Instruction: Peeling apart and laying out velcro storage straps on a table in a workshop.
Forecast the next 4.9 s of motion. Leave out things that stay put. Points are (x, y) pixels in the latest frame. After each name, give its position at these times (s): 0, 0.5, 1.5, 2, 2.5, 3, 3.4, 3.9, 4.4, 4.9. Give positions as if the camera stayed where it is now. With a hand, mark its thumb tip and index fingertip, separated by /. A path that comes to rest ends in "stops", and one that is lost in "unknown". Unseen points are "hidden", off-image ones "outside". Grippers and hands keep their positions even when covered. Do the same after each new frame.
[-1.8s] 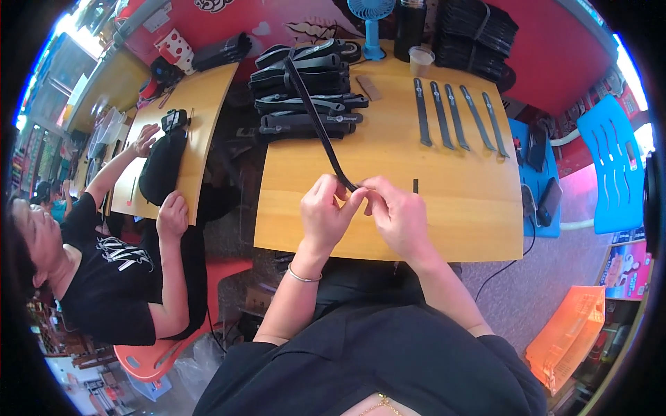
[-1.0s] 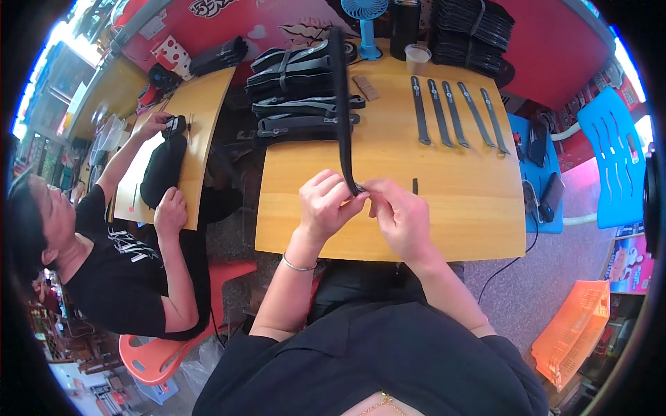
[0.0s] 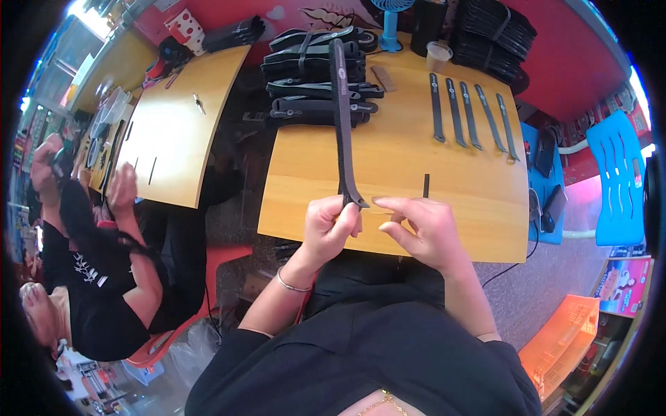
stack of black velcro straps: (342, 123) (369, 130) (385, 196) (275, 189) (314, 164) (318, 150) (319, 136) (300, 149) (310, 228) (304, 235)
black velcro strap: hidden hidden (429, 196) (447, 96) (411, 96) stops
thin wooden pick: (379, 213) hidden hidden hidden hidden hidden (383, 204) (386, 204) (385, 194) (386, 194)
left hand: (356, 202)/(360, 224) (381, 223)/(375, 245) (358, 230)/(367, 234) (277, 221)/(290, 224) (307, 187)/(325, 185) (324, 170)/(342, 155) (360, 182)/(352, 149) (365, 190)/(352, 154) (377, 196)/(366, 173) (375, 191)/(360, 176)
right hand: (389, 220)/(385, 200) (401, 204)/(400, 198) (446, 185)/(448, 179) (463, 90)/(463, 84) (418, 130)/(418, 122) (413, 136)/(412, 121) (392, 210)/(382, 178) (397, 209)/(385, 184) (391, 201)/(384, 176) (382, 197)/(377, 172)

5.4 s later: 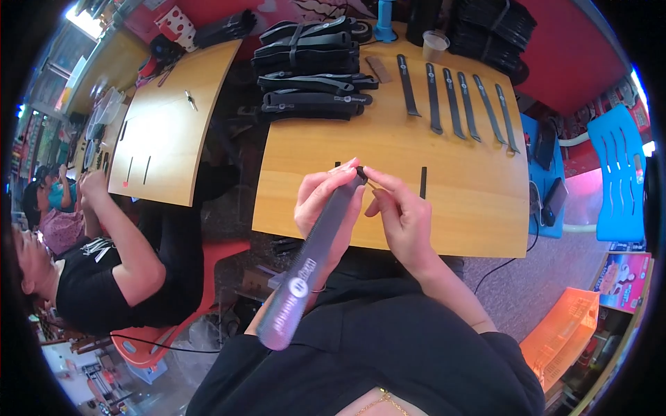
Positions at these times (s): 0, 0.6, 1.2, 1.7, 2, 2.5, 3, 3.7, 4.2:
stack of black velcro straps: (315, 250) (292, 245) (328, 263) (345, 269) (281, 218) (269, 156) (289, 126) (306, 105) (330, 101)
thin wooden pick: (380, 189) (377, 191) (372, 186) (368, 183) hidden hidden hidden hidden hidden
left hand: (362, 187)/(357, 171) (363, 188)/(356, 176) (360, 187)/(356, 178) (361, 186)/(357, 176) (356, 180)/(350, 172) (358, 179)/(346, 161) (361, 176)/(325, 129) (359, 178)/(354, 179) (354, 182)/(347, 186)
right hand: (375, 193)/(370, 168) (376, 197)/(370, 170) (375, 191)/(368, 168) (371, 186)/(365, 166) (368, 180)/(364, 162) (368, 181)/(363, 165) (369, 182)/(368, 170) (365, 188)/(362, 177) (365, 189)/(363, 180)

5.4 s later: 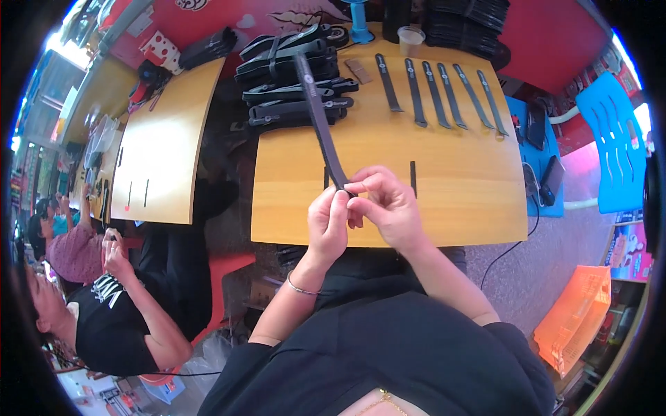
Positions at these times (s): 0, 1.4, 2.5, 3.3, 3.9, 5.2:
stack of black velcro straps: (319, 123) (382, 184) (221, 185) (270, 178) (258, 178) (266, 208)
black velcro strap: hidden (396, 214) (281, 186) stops
thin wooden pick: hidden hidden (361, 178) (359, 191) (356, 204) (359, 203)
left hand: (342, 189)/(365, 188) (359, 231)/(369, 232) (229, 199)/(252, 182) (307, 190)/(302, 167) (321, 193)/(301, 163) (341, 203)/(315, 168)
right hand: (352, 200)/(352, 188) (396, 216)/(391, 206) (319, 220)/(305, 202) (359, 215)/(343, 188) (363, 207)/(349, 187) (366, 206)/(351, 186)

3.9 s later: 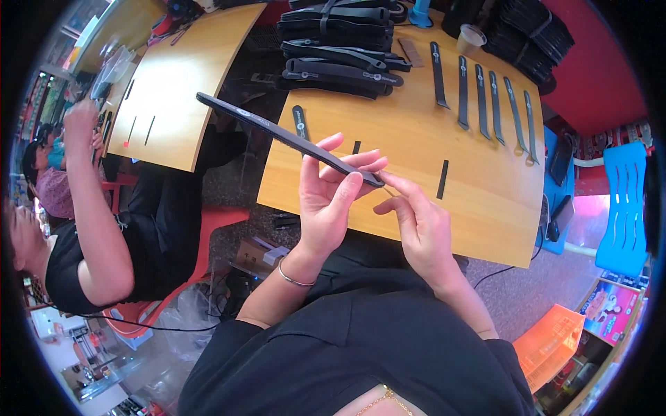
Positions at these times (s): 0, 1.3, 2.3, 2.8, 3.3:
stack of black velcro straps: (288, 137) (289, 174) (331, 98) (389, 117) (404, 109)
left hand: (357, 171)/(341, 132) (375, 188)/(359, 142) (384, 172)/(382, 170) (380, 181)/(373, 173) (378, 183)/(372, 174)
right hand: (397, 197)/(389, 172) (399, 196)/(389, 171) (392, 181)/(388, 165) stops

